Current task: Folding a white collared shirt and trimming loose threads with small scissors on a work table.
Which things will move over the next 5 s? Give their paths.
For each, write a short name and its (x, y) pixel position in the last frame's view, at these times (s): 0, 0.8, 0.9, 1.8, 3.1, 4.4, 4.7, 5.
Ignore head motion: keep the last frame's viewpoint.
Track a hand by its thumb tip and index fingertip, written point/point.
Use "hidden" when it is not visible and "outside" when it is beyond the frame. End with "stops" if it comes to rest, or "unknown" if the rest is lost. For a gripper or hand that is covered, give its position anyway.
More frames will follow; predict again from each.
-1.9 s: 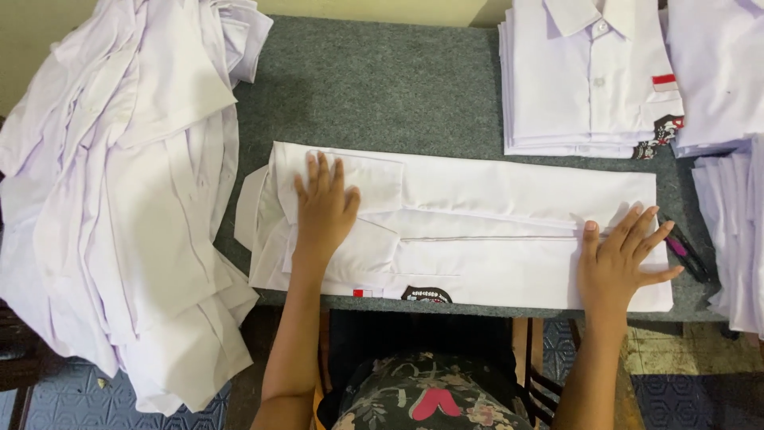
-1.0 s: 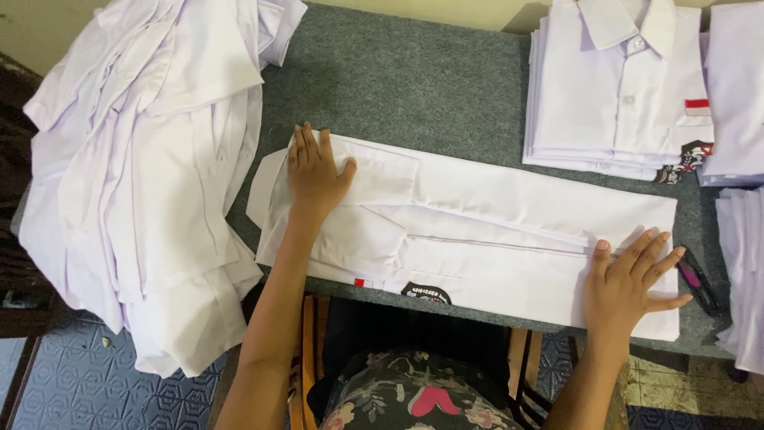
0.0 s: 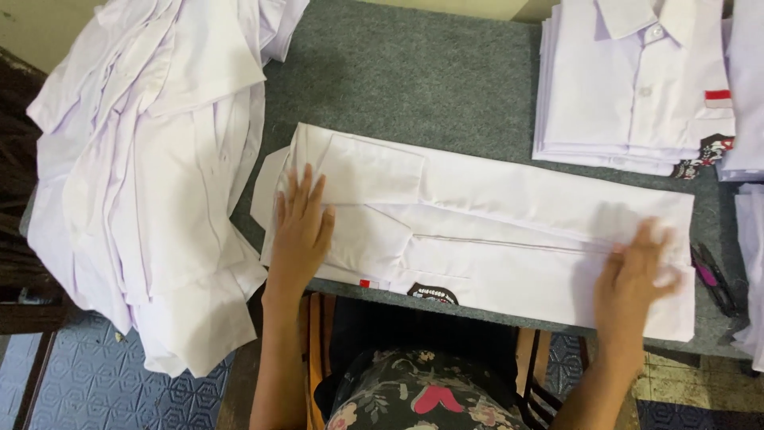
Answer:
left hand: (329, 209)/(323, 174) (430, 227)/(435, 196) (429, 227)/(434, 195) (429, 224)/(433, 191) (429, 225)/(433, 192) (383, 187)/(385, 158) (383, 190)/(379, 162) (402, 191)/(405, 159)
right hand: (622, 259)/(641, 221) (530, 294)/(530, 261) (559, 291)/(560, 265) (493, 300)/(493, 268) (708, 289)/(710, 288) (562, 220)/(571, 190) (594, 224)/(610, 200) (649, 250)/(655, 229)

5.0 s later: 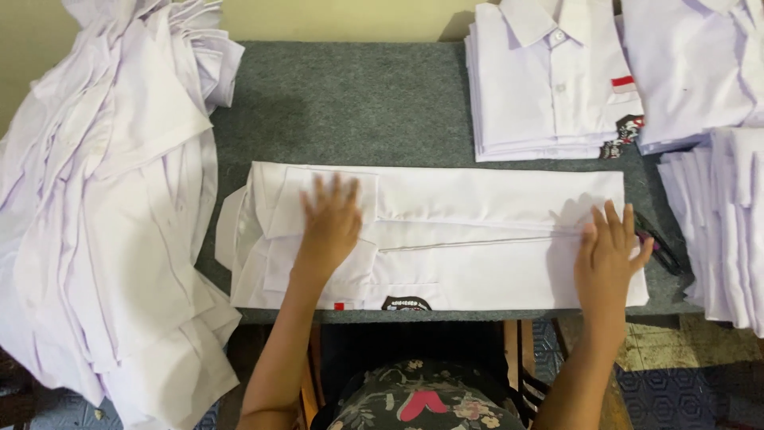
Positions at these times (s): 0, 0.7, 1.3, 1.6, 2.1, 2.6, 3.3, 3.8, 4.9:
white collared shirt: (432, 239) (432, 239) (454, 239) (447, 238) (421, 240) (416, 232) (411, 241) (394, 243) (408, 243)
left hand: (363, 213)/(361, 182) (546, 197)/(554, 185) (607, 192)/(598, 173) (599, 175)/(598, 171) (572, 185)/(562, 171) (545, 181)/(577, 181) (543, 205)/(564, 213) (505, 226)/(520, 228) (575, 190)/(554, 192)
right hand: (590, 230)/(593, 210) (607, 292)/(666, 301) (595, 293)/(674, 303) (583, 292)/(616, 284) (575, 296)/(579, 285) (547, 289)/(541, 259) (562, 233)/(553, 219) (555, 231)/(558, 227) (560, 220)/(564, 230)

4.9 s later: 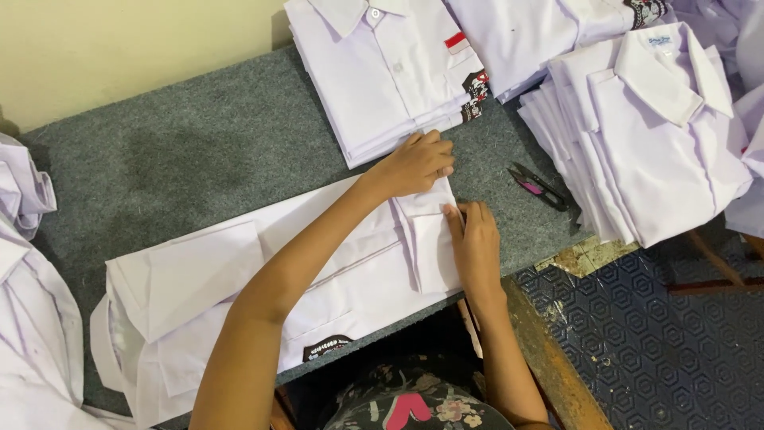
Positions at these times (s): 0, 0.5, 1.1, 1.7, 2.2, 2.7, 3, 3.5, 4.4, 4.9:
white collared shirt: (313, 284) (310, 283) (298, 286) (284, 254) (286, 257) (287, 254) (291, 261) (288, 264) (305, 292) (287, 276)
left hand: (453, 167)/(438, 173) (448, 159)/(437, 162) (401, 229)/(403, 226) (445, 215)/(454, 180) (445, 217)/(454, 182) (466, 213)/(454, 209) (468, 206)/(462, 171) (457, 204)/(451, 166) (399, 172)/(391, 174) (459, 208)/(456, 171)
right hand: (446, 207)/(455, 213) (448, 206)/(454, 217) (444, 196)/(449, 194) (477, 211)/(468, 194) (470, 261)/(462, 248) (461, 227)/(464, 236) (452, 255)/(462, 232) (443, 291)/(430, 261) (434, 307)/(428, 292) (435, 251)/(447, 220)

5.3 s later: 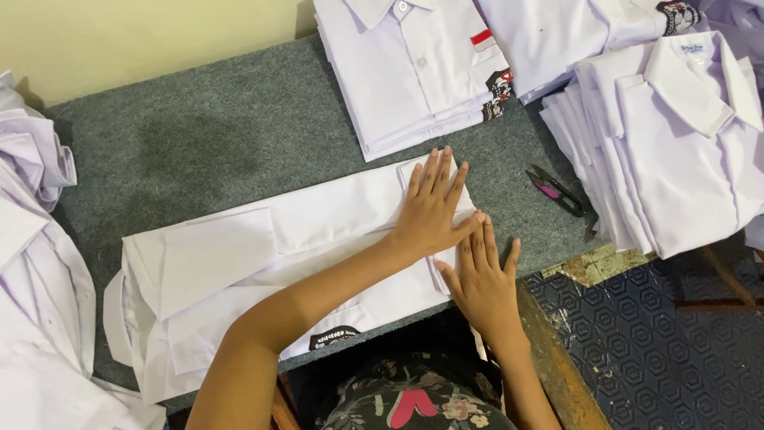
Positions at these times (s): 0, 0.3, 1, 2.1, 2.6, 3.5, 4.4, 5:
white collared shirt: (298, 260) (300, 265) (299, 251) (265, 286) (239, 291) (219, 287) (217, 288) (218, 293)
left hand: (481, 218)/(465, 163) (478, 218)/(467, 166) (480, 211)/(469, 200) (364, 229)/(353, 202) (291, 250)/(296, 220) (156, 362)/(184, 314) (193, 362)/(190, 341) (146, 391)/(185, 378)
right hand: (438, 264)/(463, 224) (436, 288)/(460, 237) (477, 229)/(486, 216) (370, 239)/(367, 193) (279, 276)/(251, 225) (136, 322)/(123, 288) (142, 327)/(133, 292) (153, 332)/(132, 296)

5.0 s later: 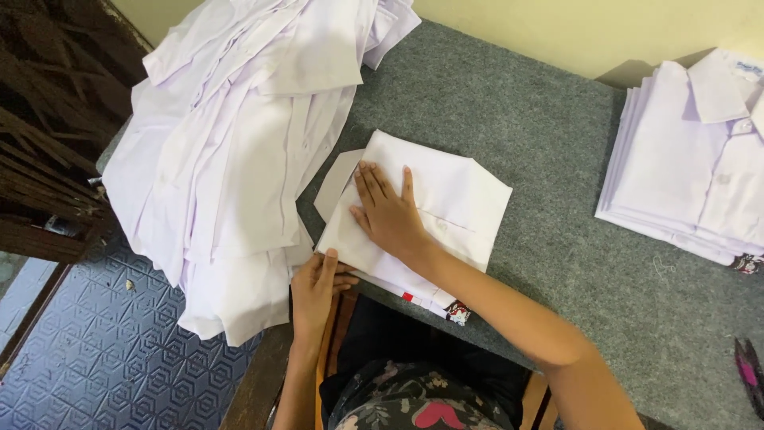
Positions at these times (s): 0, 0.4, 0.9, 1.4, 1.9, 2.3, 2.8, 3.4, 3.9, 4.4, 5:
white collared shirt: (415, 222) (410, 223) (409, 223) (455, 227) (534, 255) (527, 258) stops
left hand: (332, 248)/(347, 260) (337, 253)/(345, 272) (347, 250)/(345, 271) (370, 203)/(356, 200) (487, 172)/(479, 166) (485, 177)/(478, 174) (469, 167)/(462, 165) (474, 168)/(471, 148) (476, 159)/(482, 155) (477, 158)/(487, 151) (474, 161)/(503, 148)
right hand: (352, 210)/(356, 175) (390, 169)/(384, 157) (395, 163)/(418, 156) (497, 164)/(506, 184) (626, 249)/(606, 264) (610, 249)/(600, 257) (607, 224)/(616, 221) (612, 209)/(619, 192) (610, 209)/(606, 196) (621, 208)/(617, 195) (630, 206)/(618, 189)

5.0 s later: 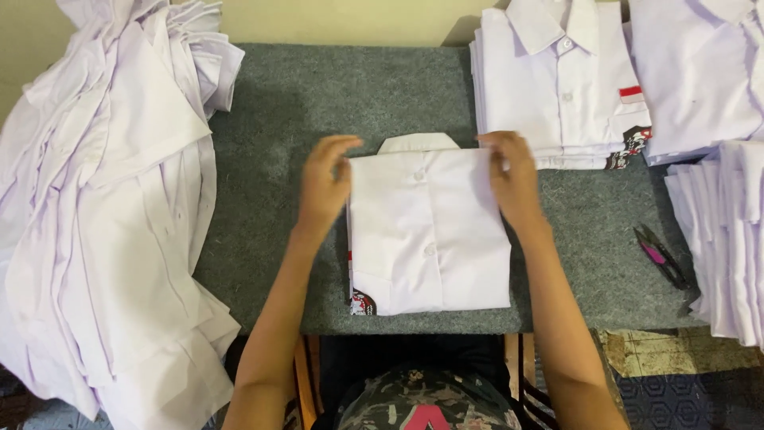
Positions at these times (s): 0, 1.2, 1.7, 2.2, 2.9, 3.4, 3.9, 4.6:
left hand: (345, 164)/(364, 143) (357, 281)/(353, 269) (357, 304)/(355, 300) (355, 312)/(356, 304) (358, 284)/(361, 279) (472, 197)/(477, 169) (483, 203)/(482, 165) (481, 201)/(481, 163)
right hand: (493, 152)/(476, 142) (360, 208)/(351, 180) (358, 206)/(347, 174) (358, 206)/(346, 174) (371, 193)/(354, 174) (501, 251)/(502, 238) (489, 280)/(493, 279) (497, 297)/(498, 292)

